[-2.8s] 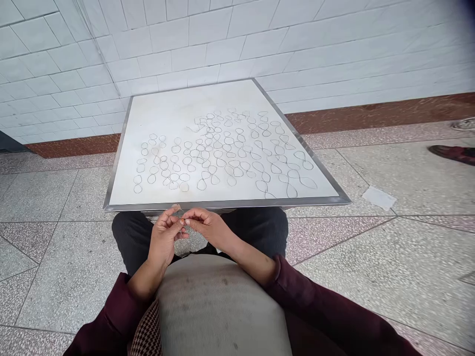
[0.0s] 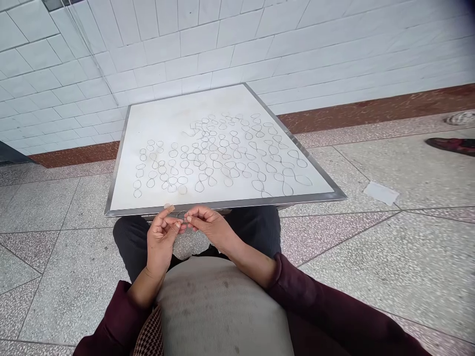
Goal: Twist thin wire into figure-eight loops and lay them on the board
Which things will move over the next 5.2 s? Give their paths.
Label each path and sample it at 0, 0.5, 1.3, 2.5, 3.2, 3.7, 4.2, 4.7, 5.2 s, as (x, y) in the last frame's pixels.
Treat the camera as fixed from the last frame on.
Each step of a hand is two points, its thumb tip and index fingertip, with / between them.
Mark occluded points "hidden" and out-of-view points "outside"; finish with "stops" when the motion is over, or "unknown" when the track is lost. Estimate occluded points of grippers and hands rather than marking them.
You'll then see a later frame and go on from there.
left hand: (179, 221)/(173, 208) (180, 219)/(175, 203) (181, 218)/(169, 199) (188, 219)/(181, 206) (191, 222)/(185, 211) (183, 220)/(176, 211) (184, 222)/(176, 212) (181, 220)/(173, 211) (181, 221)/(172, 209)
right hand: (186, 217)/(187, 218) (187, 220)/(187, 221) (188, 219)/(191, 222) (187, 215)/(189, 218) (190, 219)/(190, 218) (187, 229)/(187, 223) (187, 226)/(187, 225) stops

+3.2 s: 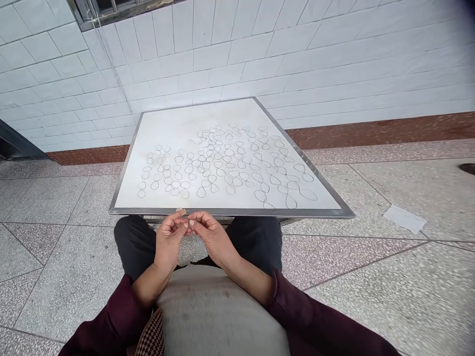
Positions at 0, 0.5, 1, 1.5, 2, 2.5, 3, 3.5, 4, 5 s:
thin metal wire: (188, 222) (183, 228) (184, 226) (183, 227) (183, 227) (183, 224) (185, 226) (184, 226) (184, 230) (185, 234)
left hand: (189, 222)/(185, 212) (182, 220)/(177, 211) (182, 222)/(176, 213) (180, 220)/(173, 211) (180, 221)/(173, 209) (181, 224)/(177, 211) (184, 229)/(175, 212) (182, 227)/(174, 210) (183, 231)/(175, 211) (189, 233)/(181, 216)
right hand: (189, 220)/(189, 219) (185, 229)/(186, 224) (186, 226)/(186, 226) (186, 227)/(186, 230) (185, 228)/(187, 230) (185, 232)/(188, 232) (193, 226)/(189, 226) (187, 230)/(187, 230) (187, 227)/(184, 223) (190, 221)/(186, 221)

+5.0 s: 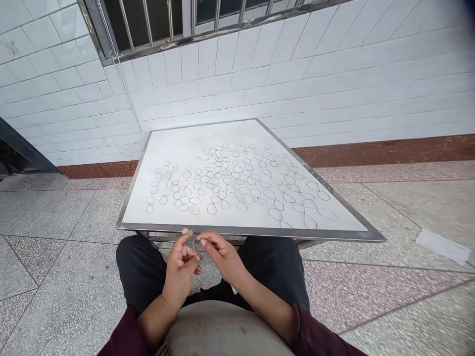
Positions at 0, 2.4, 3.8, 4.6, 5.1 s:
left hand: (201, 254)/(192, 234) (139, 187)/(136, 177) (136, 193)/(133, 185) stops
right hand: (202, 240)/(197, 240) (244, 215)/(239, 218) (214, 146)/(213, 147) (211, 148)/(211, 148) (211, 149)/(208, 150)

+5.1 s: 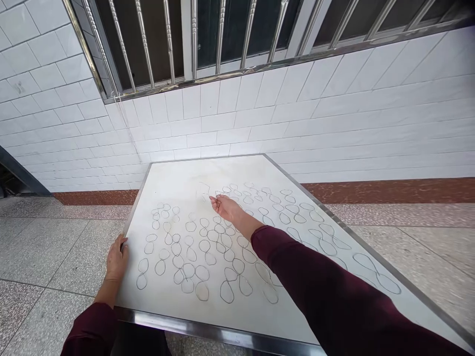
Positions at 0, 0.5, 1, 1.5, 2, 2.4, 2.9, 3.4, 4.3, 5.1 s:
thin metal wire: (209, 196) (205, 203) (198, 232) (204, 259) (209, 291) (207, 326) (194, 346) outside outside outside
left hand: (125, 246)/(124, 233) (133, 237)/(130, 223) (191, 224)/(190, 211) (195, 242)/(199, 235) (201, 275)/(207, 268) (203, 314)/(207, 300) (188, 341)/(196, 325) outside/(212, 330) outside/(175, 322) outside
right hand: (216, 193)/(213, 194) (209, 194)/(205, 196) (203, 224)/(206, 227) (210, 266)/(214, 252) (239, 293)/(243, 274) (274, 306)/(275, 293) (251, 321)/(232, 320) outside/(217, 355) outside outside

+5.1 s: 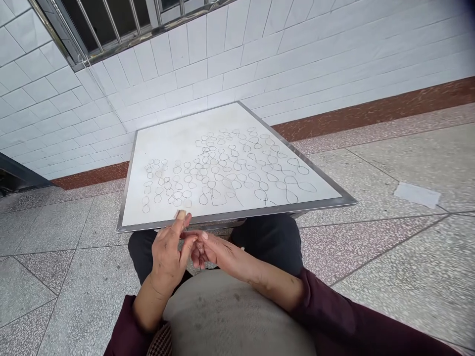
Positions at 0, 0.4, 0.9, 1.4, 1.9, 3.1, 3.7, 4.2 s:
thin metal wire: (199, 237) (196, 237) (197, 233) (202, 232) (203, 233) (225, 260) (222, 254) (218, 251)
left hand: (191, 238)/(184, 212) (192, 240)/(192, 217) (191, 238)/(196, 216) (194, 239)/(199, 216) (198, 241)/(199, 218) (201, 250)/(199, 220) (202, 249)/(198, 217) (202, 245)/(201, 218)
right hand: (199, 232)/(184, 246) (199, 237)/(194, 242) (202, 234)/(195, 236) (199, 225)/(200, 230) (200, 225)/(201, 231) (205, 233)/(202, 236) (205, 241)/(204, 240) (207, 249)/(204, 244)

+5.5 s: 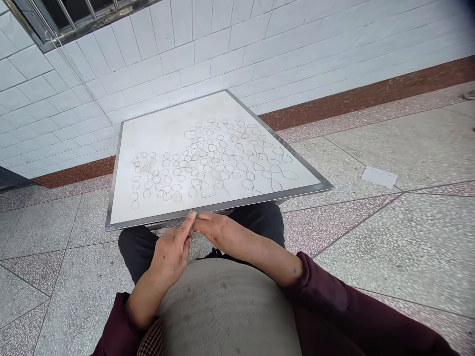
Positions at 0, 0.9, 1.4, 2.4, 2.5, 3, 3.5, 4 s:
thin metal wire: (193, 231) (188, 227) (185, 227) (178, 228) (179, 227) (183, 225) (187, 231) (190, 233)
left hand: (187, 237)/(193, 213) (179, 229)/(187, 215) (184, 228)/(166, 203) (168, 218)/(155, 204) (166, 217)/(154, 204) (171, 219)/(162, 204) (178, 229)/(170, 207) (182, 233)/(176, 211)
right hand: (196, 228)/(191, 237) (190, 227)/(191, 231) (188, 227)/(186, 230) (186, 232)/(181, 232) (187, 225)/(186, 227) (190, 213)/(191, 217) (197, 221)/(187, 219) (198, 225)/(187, 223)

